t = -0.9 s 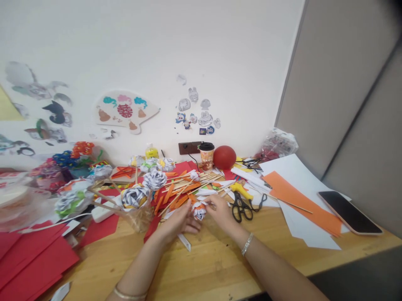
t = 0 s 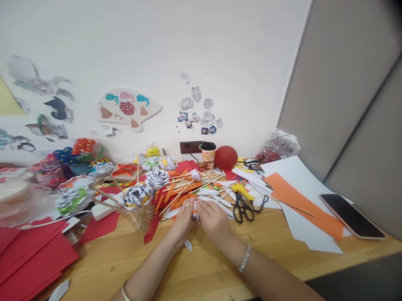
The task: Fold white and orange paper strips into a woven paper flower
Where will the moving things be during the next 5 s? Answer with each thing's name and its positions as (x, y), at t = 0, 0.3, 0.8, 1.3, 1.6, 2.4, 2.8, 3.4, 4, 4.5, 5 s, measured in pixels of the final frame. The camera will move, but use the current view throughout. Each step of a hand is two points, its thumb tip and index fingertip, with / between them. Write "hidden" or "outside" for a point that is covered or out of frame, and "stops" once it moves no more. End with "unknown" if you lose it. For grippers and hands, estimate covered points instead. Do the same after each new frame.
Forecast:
white and orange woven paper flower: (195, 213) (192, 211) (192, 208) (198, 211) (201, 214) (200, 217) (200, 215) (201, 225) (201, 224) (198, 218) (198, 218)
left hand: (195, 199)/(199, 202) (192, 197)/(196, 197) (193, 199)/(195, 197) (197, 202)/(203, 205) (200, 206)/(203, 200) (205, 210)/(208, 212) (201, 205)/(204, 201) (201, 215)/(201, 214) (202, 211)/(200, 213) (203, 208)/(205, 210) unknown
right hand: (199, 213)/(194, 203) (195, 219)/(191, 205) (205, 217)/(196, 206) (203, 204)/(202, 202) (203, 205)/(202, 204) (202, 207)/(202, 209) (203, 206)/(204, 207) (201, 215)/(202, 214) (201, 214)/(202, 214) (202, 208)/(201, 211) (202, 207)/(201, 211)

